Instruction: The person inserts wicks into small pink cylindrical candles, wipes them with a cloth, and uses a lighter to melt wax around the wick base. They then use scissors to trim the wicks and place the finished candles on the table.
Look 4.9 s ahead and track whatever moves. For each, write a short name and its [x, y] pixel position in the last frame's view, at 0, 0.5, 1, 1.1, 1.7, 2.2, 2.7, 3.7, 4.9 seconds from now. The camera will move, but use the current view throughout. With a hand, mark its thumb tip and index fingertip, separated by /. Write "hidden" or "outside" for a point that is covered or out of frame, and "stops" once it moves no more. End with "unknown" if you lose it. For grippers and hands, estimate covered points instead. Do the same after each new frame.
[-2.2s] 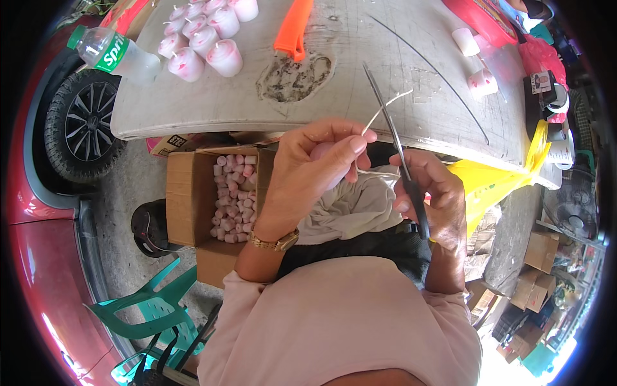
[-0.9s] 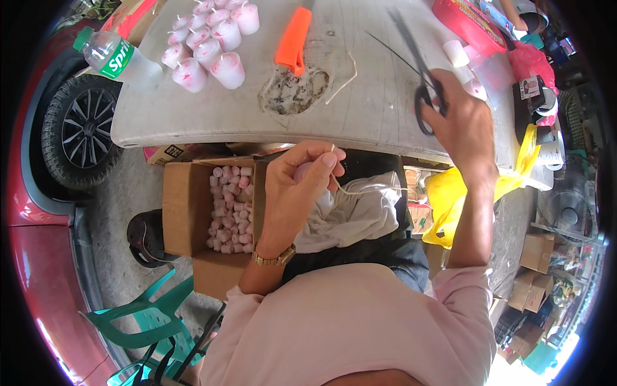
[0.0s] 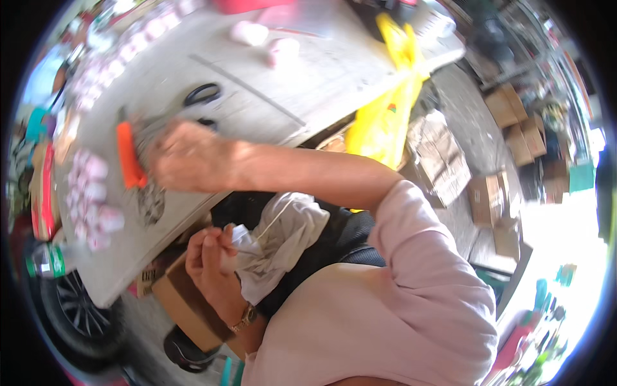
long white wick string: [271, 223] [262, 233] [263, 231] [277, 216] [275, 218] [226, 241] [233, 245] [235, 228] hidden
small pink candle: [228, 259] [231, 255] [234, 256] [234, 253] [239, 254] [219, 257] [202, 247] [205, 253] hidden
left hand: [211, 237]/[219, 232] [211, 230]/[219, 230] [216, 232]/[223, 228] [220, 231]/[226, 227] [228, 231]/[233, 226] [234, 240]/[230, 232] [181, 249]/[181, 229] [201, 259]/[179, 232] [247, 242]/[247, 211]
right hand: [189, 162]/[191, 163] [204, 206]/[197, 195] [264, 163]/[254, 157] [346, 117]/[341, 111] [405, 117]/[402, 120] [246, 234]/[234, 224] [246, 244]/[239, 243] [246, 238]/[238, 235] [261, 223]/[240, 208]

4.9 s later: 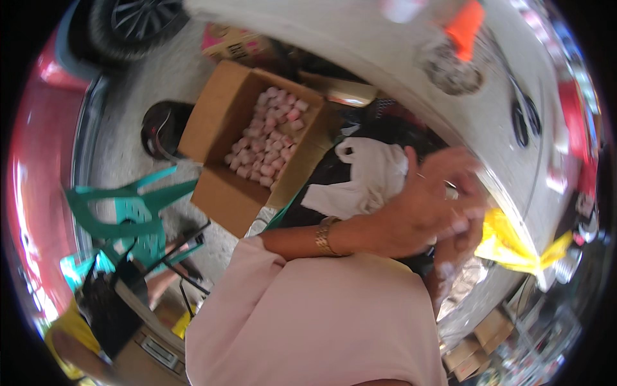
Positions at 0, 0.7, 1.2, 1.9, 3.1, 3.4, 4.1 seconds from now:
long white wick string: hidden [552, 311] hidden [418, 212] [460, 236] [419, 197] [451, 185]
white wiping cloth: [364, 179] [364, 179] [364, 179] [364, 179] [389, 194] [374, 194] [409, 220]
small pink candle: hidden hidden hidden [402, 190] [407, 201] [404, 202] [412, 240]
left hand: [461, 222]/[478, 207] [281, 140]/[280, 136] [278, 171]/[273, 165] [400, 207]/[395, 173] [402, 195]/[413, 170] [406, 184]/[411, 153] [430, 217]/[432, 203]

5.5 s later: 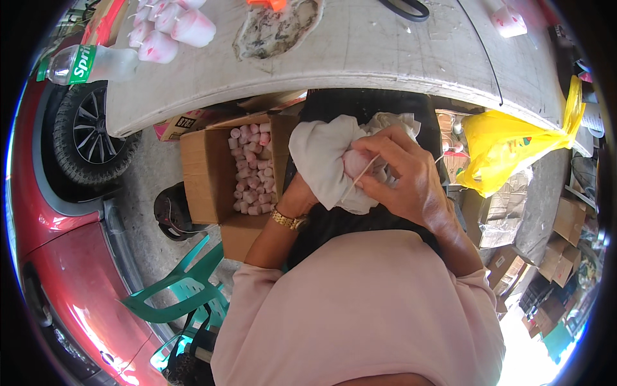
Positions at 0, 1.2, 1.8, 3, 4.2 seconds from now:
long white wick string: [364, 171] [427, 149] [435, 148] [413, 141] [357, 112]
small pink candle: [358, 163] [387, 141] [366, 118] [376, 124] [389, 130]
left hand: [375, 158]/[360, 144] [386, 159]/[387, 112] [357, 135]/[370, 88] [370, 142]/[376, 91] [399, 148]/[387, 96]
right hand: [368, 174]/[367, 150] [443, 146]/[442, 139] [457, 155]/[470, 152] [418, 142]/[429, 138] [415, 144]/[421, 128]

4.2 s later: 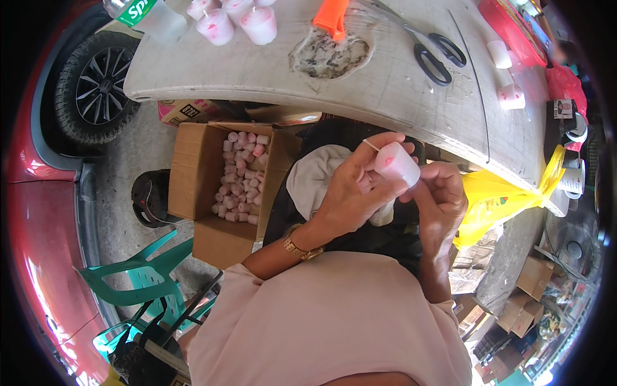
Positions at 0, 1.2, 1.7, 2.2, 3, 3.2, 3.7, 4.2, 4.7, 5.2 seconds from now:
long white wick string: [371, 146] [301, 157] [290, 160] [390, 186] hidden hidden hidden hidden hidden hidden
white wiping cloth: [320, 181] [320, 181] [320, 181] [320, 181] [320, 181] [320, 181] [320, 181] [320, 181] [320, 181] [332, 196]
small pink candle: [396, 166] [464, 169] [469, 177] [477, 190] hidden hidden hidden hidden hidden hidden
small pink candle: hidden hidden hidden hidden hidden hidden hidden hidden [331, 167] [374, 174]
left hand: [402, 182]/[400, 139] [84, 180]/[99, 158] [61, 199]/[74, 174] [99, 153]/[120, 146] [342, 164]/[359, 145] [285, 160]/[289, 144] [269, 196]/[269, 190] [271, 191]/[266, 181] [329, 179]/[314, 160] [305, 173]/[297, 165]
right hand: [411, 183]/[420, 170] [496, 201]/[504, 196] [401, 182]/[397, 170] [519, 209]/[508, 204] [359, 167]/[346, 160] [368, 158]/[360, 161] [450, 163]/[444, 162] [438, 166]/[439, 157] [354, 182]/[358, 159] [380, 173]/[381, 161]

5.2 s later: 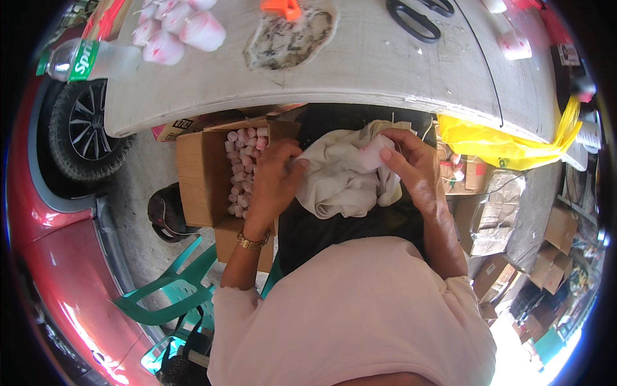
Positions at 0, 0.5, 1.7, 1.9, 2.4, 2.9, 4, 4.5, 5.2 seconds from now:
long white wick string: hidden [433, 133] [386, 118] [413, 122] [398, 136] [384, 149] [402, 164] [384, 167] [386, 168]
white wiping cloth: [343, 176] [313, 174] [359, 188] [346, 177] [335, 180] [337, 178] [332, 163] stops
small pink candle: [376, 152] [370, 158] [372, 207] [367, 183] [359, 169] [358, 178] [353, 149] [364, 156] [360, 154]
left hand: [305, 164]/[296, 157] [323, 186]/[320, 144] [367, 188]/[372, 172] [379, 178]/[365, 134] [379, 169]/[370, 139] [381, 191]/[377, 145] [321, 132]/[353, 127] [330, 143]/[365, 131] [369, 167]/[349, 124]
right hand: [382, 151]/[381, 136] [373, 166]/[377, 142] [390, 143]/[397, 143] [390, 153]/[400, 150] [386, 172]/[392, 171] [367, 200]/[373, 166] [407, 168]/[411, 155] [392, 171]/[400, 169] [390, 172]/[389, 154]

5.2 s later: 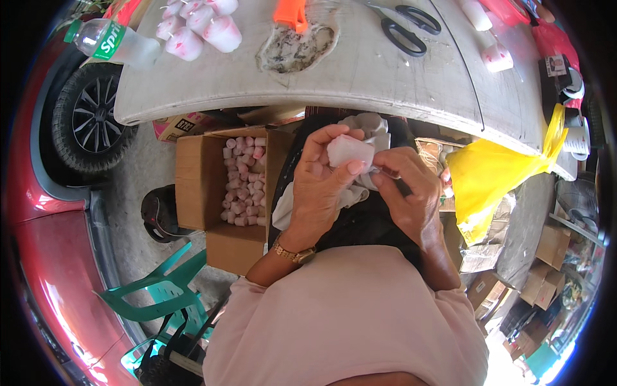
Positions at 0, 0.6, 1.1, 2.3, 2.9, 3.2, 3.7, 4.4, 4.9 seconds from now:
long white wick string: [375, 170] [339, 143] [369, 164] [321, 178] [425, 184] [424, 171] [428, 160] [435, 142] [404, 160]
small pink candle: [351, 154] [364, 155] [377, 173] hidden hidden hidden hidden hidden hidden
left hand: [358, 165]/[343, 128] [370, 165]/[365, 129] [275, 164]/[324, 163] [125, 189]/[137, 181] [253, 150]/[276, 157] [319, 157]/[333, 166] [365, 149]/[372, 140] [256, 210]/[249, 205] [245, 199]/[239, 200]
right hand: [379, 175]/[378, 157] [384, 165]/[391, 152] [384, 185]/[394, 166] [437, 166]/[434, 161] [555, 182]/[549, 175] [545, 184]/[540, 177] [393, 147]/[381, 128] [444, 135]/[437, 137] [412, 150]/[408, 151]

